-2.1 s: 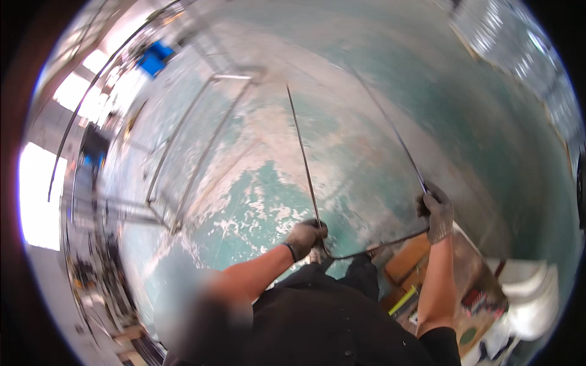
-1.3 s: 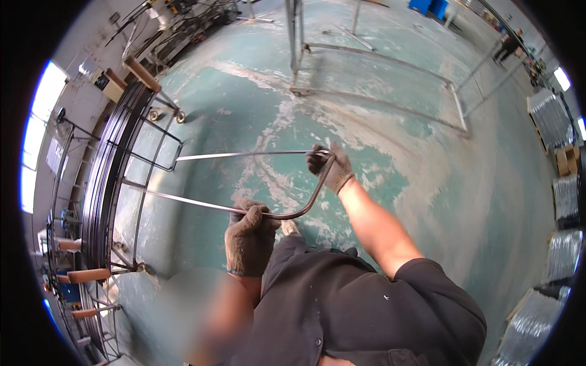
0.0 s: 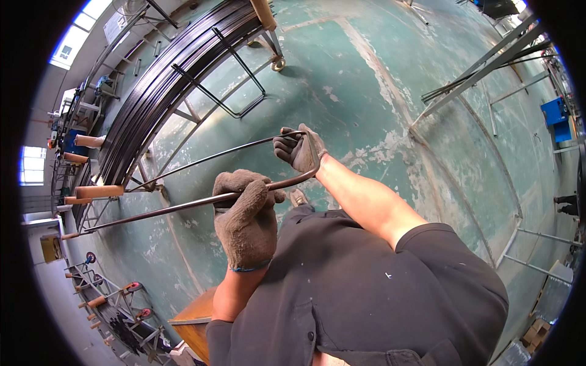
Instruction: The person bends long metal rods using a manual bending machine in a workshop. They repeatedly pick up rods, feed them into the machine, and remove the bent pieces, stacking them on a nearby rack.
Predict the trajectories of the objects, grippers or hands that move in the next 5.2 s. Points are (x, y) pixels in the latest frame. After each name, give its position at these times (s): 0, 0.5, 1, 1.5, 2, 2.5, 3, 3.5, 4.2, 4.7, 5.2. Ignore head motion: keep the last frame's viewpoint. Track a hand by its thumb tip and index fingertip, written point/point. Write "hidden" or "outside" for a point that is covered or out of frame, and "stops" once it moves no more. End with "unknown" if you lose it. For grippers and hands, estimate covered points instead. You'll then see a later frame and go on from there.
U-shaped bent metal rod: (315, 156) (289, 139) (292, 136) (291, 135) (277, 136) (242, 144) (226, 129) (228, 133) (255, 99) (231, 70) (220, 77)
left hand: (257, 187)/(251, 186) (220, 161)/(211, 163) (224, 158)/(215, 159) (223, 157)/(214, 155) (203, 157)/(198, 162) (191, 157)/(190, 161) (185, 135)/(187, 134) (209, 141)/(211, 140) (235, 70)/(237, 67) (202, 78)/(202, 77) (193, 86)/(195, 89)
right hand: (304, 125)/(285, 131) (282, 113)/(263, 118) (285, 112)/(265, 117) (285, 112)/(265, 117) (291, 106)/(269, 116) (292, 111)/(290, 116) (268, 94)/(271, 98) (256, 98)/(259, 100) (305, 98)/(310, 100) (251, 31)/(252, 38) (232, 45)/(235, 45)

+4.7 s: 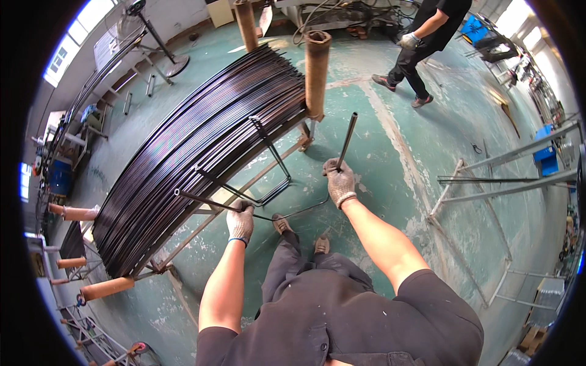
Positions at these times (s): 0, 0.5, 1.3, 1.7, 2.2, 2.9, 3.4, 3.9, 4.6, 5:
U-shaped bent metal rod: (300, 211) (266, 192) hidden hidden hidden hidden hidden hidden hidden hidden
bunch of U-shaped bent metal rods: (276, 192) (276, 192) (256, 206) (311, 193) (378, 135) (425, 76) (445, 54) (451, 23) (444, 18) (457, 27)
left hand: (251, 206)/(251, 204) (225, 194)/(225, 195) (226, 212)/(227, 206) (288, 190)/(288, 189) (418, 115)/(421, 110) (468, 36)/(466, 35) outside/(450, 4) outside (425, 15)/(425, 16) (426, 24)/(427, 25)
right hand: (328, 159)/(326, 166) (277, 144)/(279, 143) (266, 154)/(268, 155) (292, 146)/(295, 148) (401, 61)/(403, 66) (463, 73)/(466, 68) (492, 62)/(493, 61) (482, 17)/(484, 18) (464, 4)/(464, 2) (468, 11)/(470, 12)

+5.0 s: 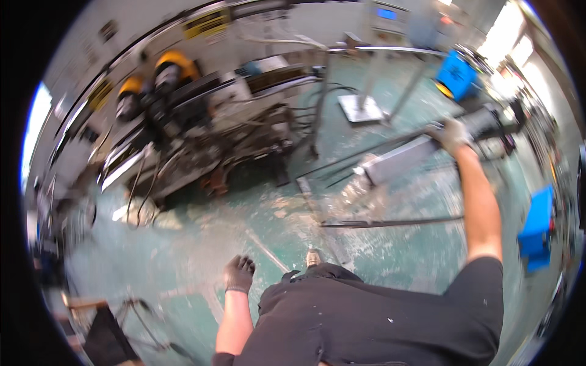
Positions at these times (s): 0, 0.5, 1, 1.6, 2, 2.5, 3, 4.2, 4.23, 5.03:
left hand: (236, 255)/(240, 256) (221, 280)/(223, 279) (174, 337)/(175, 336) (105, 358)/(104, 358) unknown
right hand: (430, 129)/(439, 126) (426, 157)/(435, 149) (266, 254)/(271, 250) (152, 275)/(155, 270) (109, 319)/(108, 310) (111, 335)/(101, 320) (109, 333)/(108, 326) (103, 329)/(106, 324) (102, 329)/(105, 324) (113, 319)/(111, 314)

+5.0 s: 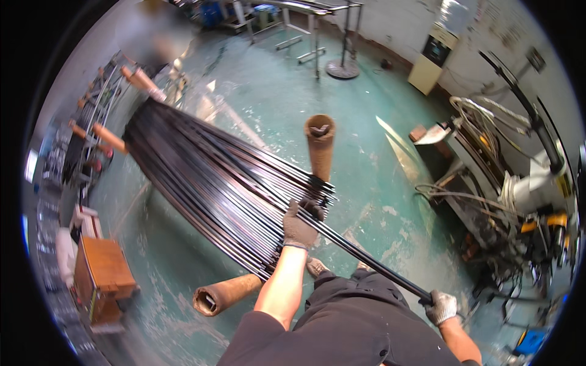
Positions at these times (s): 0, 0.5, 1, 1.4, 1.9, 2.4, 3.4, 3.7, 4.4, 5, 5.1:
bundle of long straight metal rods: (293, 212) (427, 265) (512, 247) (534, 232) (540, 234) (544, 237) (542, 241) (541, 233) (497, 238) (497, 238) hidden
left hand: (296, 199)/(309, 202) (365, 189)/(370, 193) (520, 205)/(519, 200) (518, 153)/(519, 156) (519, 154)/(519, 159) (512, 153)/(512, 157) (518, 162)/(518, 165) (527, 182)/(526, 184) (500, 184)/(492, 185) (434, 120)/(431, 123) (414, 107)/(412, 111)
right hand: (422, 305)/(432, 303) (485, 306)/(485, 303) (512, 274)/(512, 271) (539, 272)/(538, 271) (548, 266)/(542, 269) (555, 257)/(552, 256) (549, 256)/(547, 252) (548, 257)/(546, 252) (487, 259)/(486, 264) (445, 213)/(446, 213) (438, 192)/(439, 194)

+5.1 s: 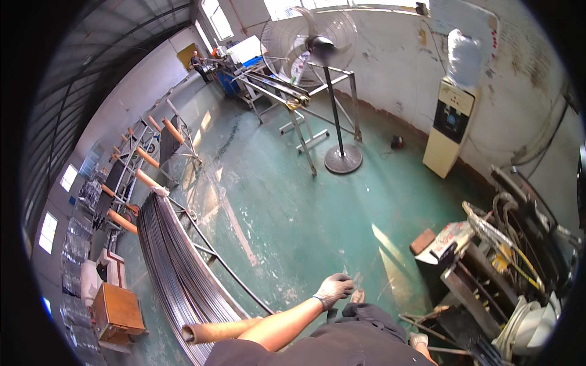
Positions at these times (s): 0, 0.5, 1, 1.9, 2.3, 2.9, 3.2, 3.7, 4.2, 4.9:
black smartphone: hidden hidden (457, 28) (469, 33) (443, 38) (417, 39) (413, 39) (412, 43) (409, 48) (455, 23)
left hand: (352, 282)/(354, 282) (336, 194)/(338, 197) (360, 120)/(361, 122) (407, 68)/(409, 71) (427, 43)/(430, 46) (411, 43)/(413, 44) (407, 44)/(410, 45) (405, 45)/(411, 47) (401, 50)/(408, 53) (398, 60)/(402, 64)
right hand: (408, 338)/(412, 337) (421, 149)/(430, 149) (457, 45)/(468, 45) (476, 44)/(480, 46) (442, 51)/(451, 49) (416, 54)/(425, 43) (414, 53)/(421, 42) (409, 57)/(420, 47) (405, 60)/(417, 50) (456, 30)/(466, 27)

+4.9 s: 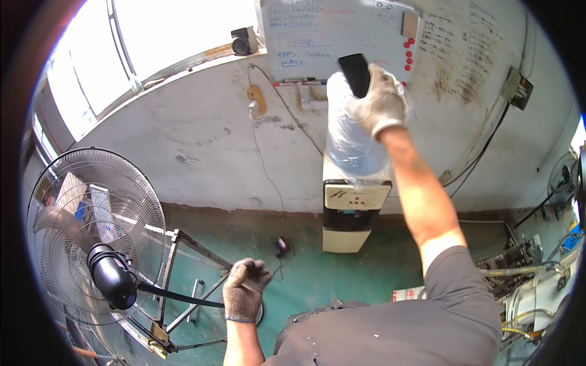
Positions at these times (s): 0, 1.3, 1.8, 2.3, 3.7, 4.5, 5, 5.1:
left hand: (241, 267)/(250, 263) (326, 364)/(321, 362) outside outside outside outside outside outside
right hand: (346, 90)/(370, 68) outside outside unknown

